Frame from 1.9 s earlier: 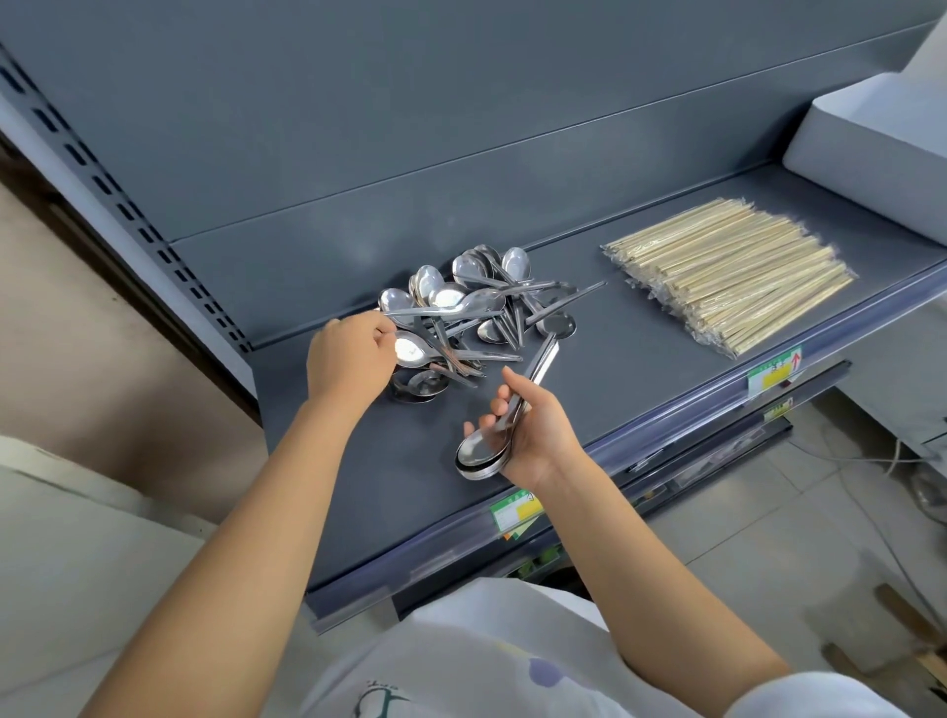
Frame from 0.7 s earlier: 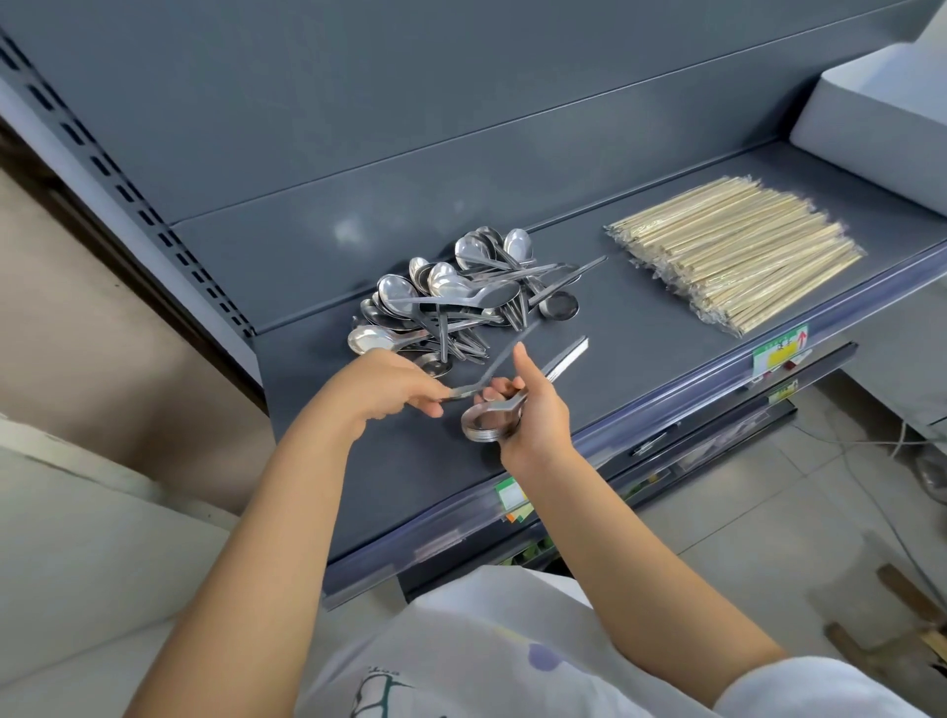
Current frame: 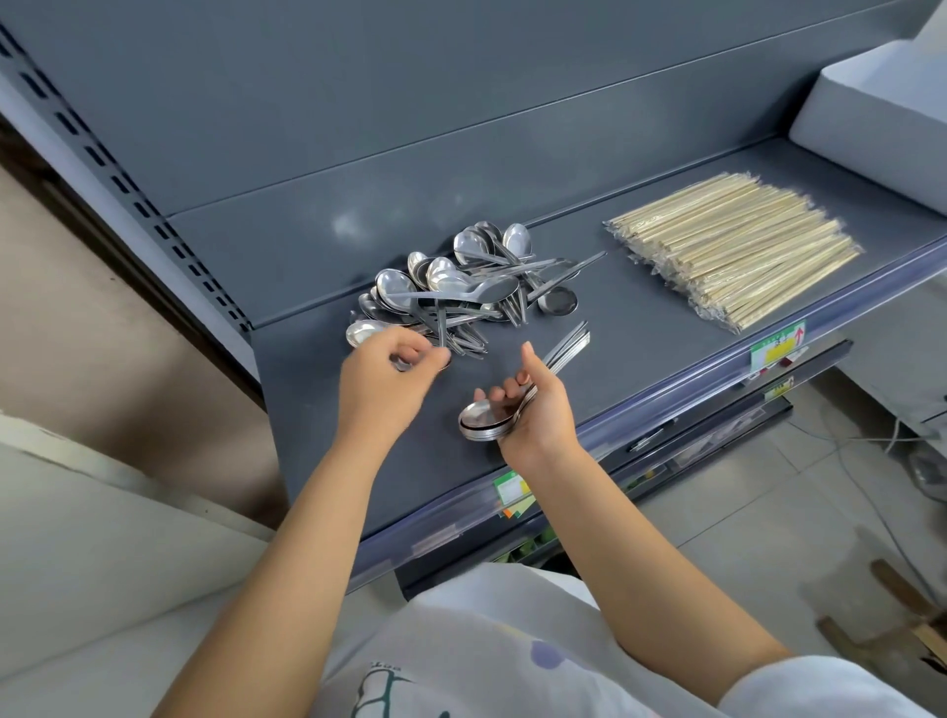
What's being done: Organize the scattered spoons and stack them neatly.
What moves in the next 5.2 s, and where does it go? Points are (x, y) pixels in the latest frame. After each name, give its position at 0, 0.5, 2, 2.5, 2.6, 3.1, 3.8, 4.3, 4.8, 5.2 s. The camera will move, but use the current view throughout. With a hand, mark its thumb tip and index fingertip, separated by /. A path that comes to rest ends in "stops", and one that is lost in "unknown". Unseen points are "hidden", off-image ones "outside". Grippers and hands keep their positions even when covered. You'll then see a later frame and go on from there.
nested stack of steel spoons: (516, 400) (516, 397) (514, 397) (513, 397) (512, 397) (501, 403) (502, 406) (501, 406) (495, 408) (501, 419)
small bunch of steel spoons: (388, 333) (370, 357) (366, 376) (367, 376) (363, 379) (484, 349) hidden hidden hidden hidden
steel spoon: hidden (358, 391) (358, 391) (358, 391) (358, 391) (358, 391) (358, 391) (357, 399) (385, 377) (475, 396)
left hand: (443, 349)/(433, 349) (359, 344)/(336, 338) (364, 335)/(348, 340) (379, 343)/(354, 341) (375, 342)/(357, 343) (485, 376)/(526, 328) (472, 406)/(508, 392) (398, 396)/(388, 393) (417, 344)/(416, 356) (508, 373)/(524, 382)
right hand: (518, 346)/(520, 381) (514, 349)/(518, 382) (510, 354)/(516, 382) (509, 357)/(514, 382) (509, 356)/(514, 381) (504, 346)/(475, 366) (495, 355)/(489, 379) (497, 355)/(495, 381) (494, 346)/(475, 387) (502, 346)/(464, 370)

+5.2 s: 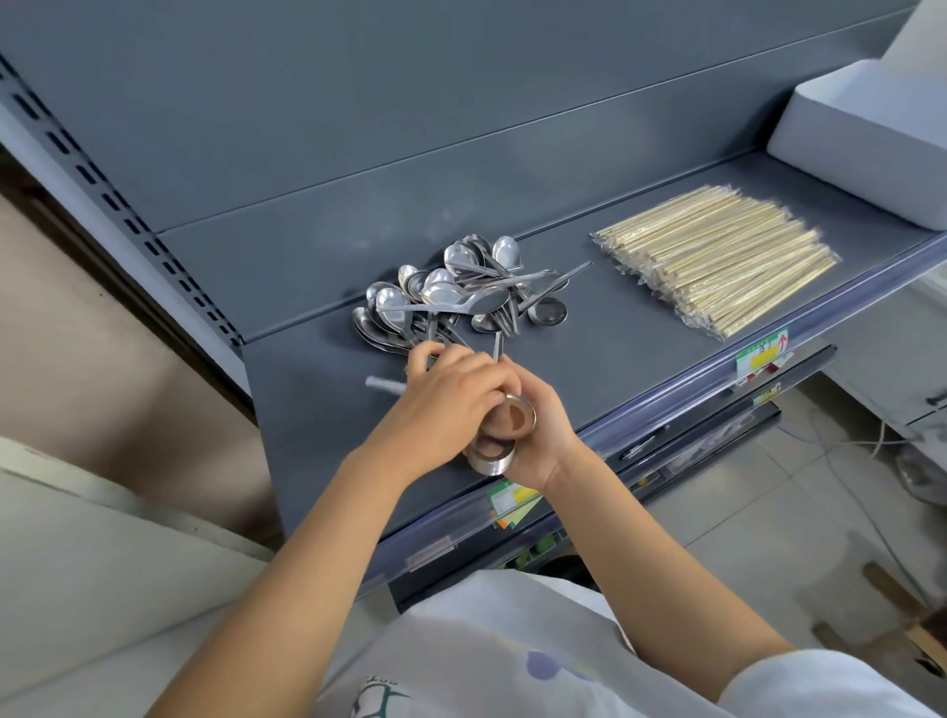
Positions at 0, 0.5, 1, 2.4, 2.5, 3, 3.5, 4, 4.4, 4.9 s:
nested stack of steel spoons: (493, 429) (493, 412) (488, 408) (483, 420) (485, 416) (490, 413) (490, 411) (485, 417) (487, 424) (485, 413)
steel spoon: (435, 314) (435, 314) (435, 314) (478, 344) (476, 344) (477, 339) (465, 292) (436, 381) (481, 393) hidden
left hand: (499, 383)/(515, 392) (490, 386)/(479, 359) (414, 353)/(409, 375) (492, 311)/(496, 320) (481, 316)/(483, 322) (465, 370)/(452, 374) (434, 292)/(433, 299) (455, 310)/(446, 329) (504, 337)/(501, 351) (411, 342)/(387, 334)
right hand: (492, 357)/(455, 381) (480, 369)/(481, 392) (474, 371)/(477, 394) (469, 361)/(470, 401) (471, 368)/(478, 400) (480, 367)/(484, 396) (502, 353)/(484, 393) (496, 348)/(448, 392) (495, 343)/(457, 390) (478, 365)/(480, 397)

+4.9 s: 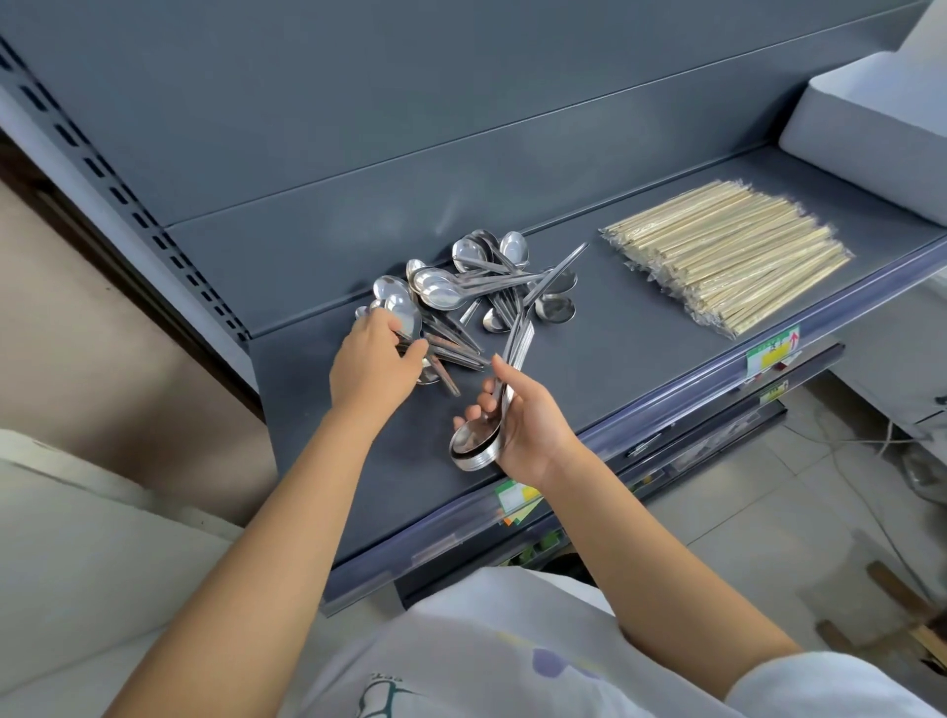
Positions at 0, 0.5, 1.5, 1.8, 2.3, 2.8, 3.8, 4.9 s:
nested stack of steel spoons: (494, 410) (492, 409) (491, 406) (491, 402) (498, 404) (515, 399) (505, 367) (513, 384)
small bunch of steel spoons: (414, 333) (416, 330) (390, 336) (412, 348) (473, 385) (511, 392) hidden hidden
steel spoon: (429, 369) (429, 369) (429, 369) (429, 369) (429, 369) (429, 369) (429, 369) (464, 373)
left hand: (419, 337)/(395, 330) (401, 305)/(377, 298) (342, 335)/(354, 320) (382, 356)/(387, 342) (429, 395)/(437, 382) (466, 398)/(476, 380) (485, 392)/(486, 372) (455, 393)/(455, 393)
right hand: (487, 361)/(489, 394) (483, 364)/(485, 394) (484, 365)/(488, 392) (474, 367)/(464, 373) (482, 392)/(485, 358) (534, 328)/(522, 370) (514, 311)/(480, 334) (527, 325)/(515, 364)

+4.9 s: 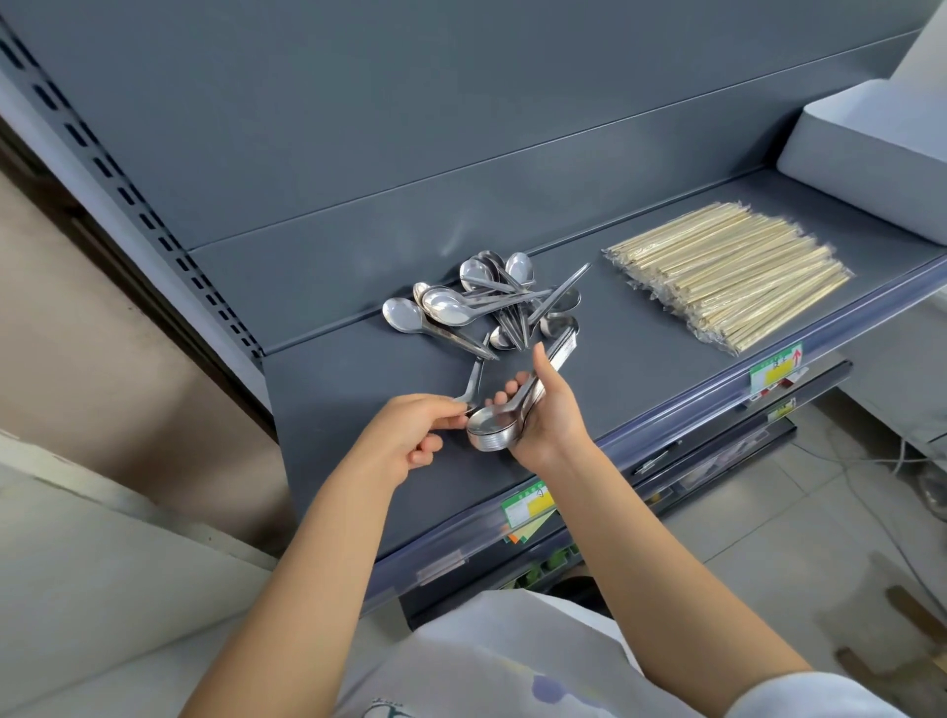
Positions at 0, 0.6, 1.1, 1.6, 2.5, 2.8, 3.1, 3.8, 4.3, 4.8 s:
nested stack of steel spoons: (518, 400) (522, 400) (519, 405) (514, 399) (513, 400) (514, 405) (513, 408) (529, 415) (541, 405) (549, 382)
steel spoon: (471, 388) (496, 395) hidden hidden hidden hidden hidden hidden hidden hidden
small bunch of steel spoons: (431, 327) (431, 327) (431, 327) (436, 332) (416, 358) (412, 379) (416, 369) (528, 406) hidden hidden
left hand: (462, 409)/(462, 409) (463, 423)/(470, 418) (479, 368)/(459, 360) (406, 292)/(396, 311) (370, 354)/(378, 329) (374, 380)/(389, 371) (384, 382)/(392, 371) (493, 422)/(506, 435) (498, 419)/(512, 423) (457, 349)/(427, 321)
right hand: (532, 343)/(521, 381) (512, 350)/(504, 379) (511, 358)/(516, 390) (495, 365)/(504, 388) (495, 369)/(501, 390) (498, 372)/(507, 393) (495, 367)/(500, 393) (533, 349)/(532, 396) (553, 345)/(538, 391) (556, 324)/(562, 363)

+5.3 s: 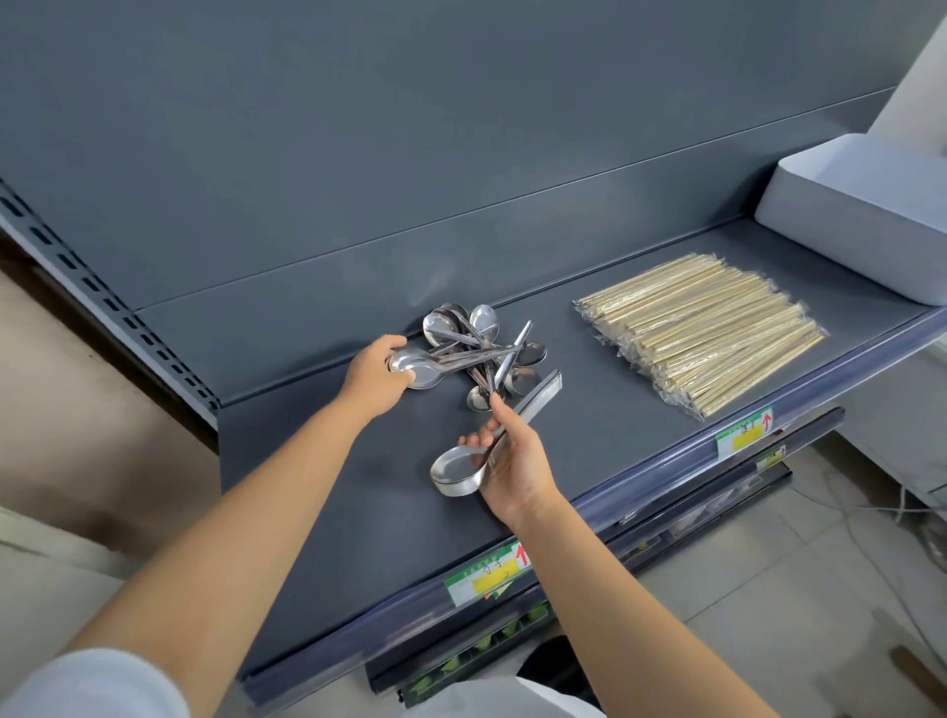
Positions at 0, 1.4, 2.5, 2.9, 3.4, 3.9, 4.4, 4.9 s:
nested stack of steel spoons: (490, 443) (486, 443) (494, 442) (511, 437) (541, 415) stops
small bunch of steel spoons: (441, 366) (468, 433) hidden hidden hidden hidden hidden hidden
small bunch of steel spoons: (454, 339) (454, 339) (454, 339) (454, 339) (450, 356) (462, 359) (389, 378) (520, 410)
left hand: (408, 374)/(404, 343) (431, 467)/(459, 450) (467, 449)/(477, 427) (481, 443)/(485, 416) (420, 325)/(423, 327) (443, 333)/(446, 331) (339, 377)/(341, 375) (473, 435)/(491, 417)
right hand: (486, 398)/(494, 431) (511, 384)/(471, 406) (487, 396)/(470, 415) (515, 387)/(518, 426) (537, 368)/(549, 403) (540, 369)/(550, 407) (532, 372)/(541, 401) (556, 364)/(508, 382)

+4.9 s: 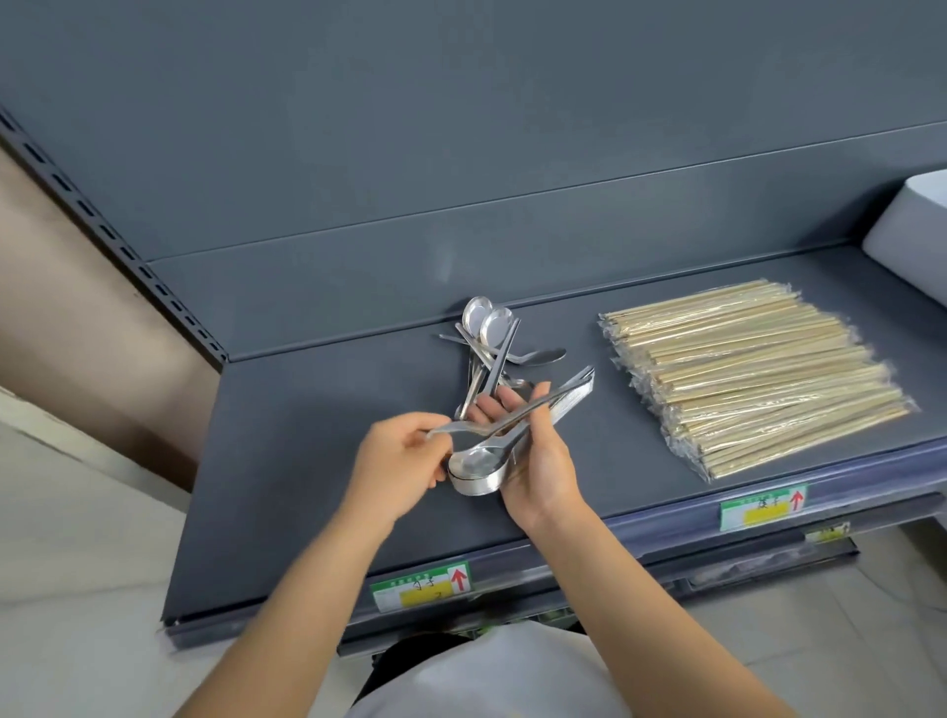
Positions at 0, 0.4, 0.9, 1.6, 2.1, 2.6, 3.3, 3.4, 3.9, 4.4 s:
nested stack of steel spoons: (512, 444) (518, 442) (518, 431) (526, 433) (525, 432) (526, 442) (546, 430) (548, 431) (546, 433) (539, 431)
small bunch of steel spoons: (491, 378) (491, 378) (491, 378) (491, 378) (468, 413) (523, 420) hidden hidden hidden hidden
left hand: (435, 443)/(458, 428) (463, 434)/(458, 466) (458, 441)/(486, 426) (510, 409)/(453, 384) (459, 456)/(450, 452) (487, 431)/(494, 456) (520, 391)/(497, 396) (510, 401)/(502, 404) (512, 399)/(509, 406) (521, 360)/(510, 352)
right hand: (536, 385)/(488, 393) (568, 375)/(509, 401) (602, 379)/(522, 408) (537, 375)/(535, 405) (528, 378)/(526, 403) (532, 377)/(504, 398) (553, 371)/(541, 406) (552, 372)/(539, 403) (563, 369)/(514, 386) (544, 375)/(538, 407)

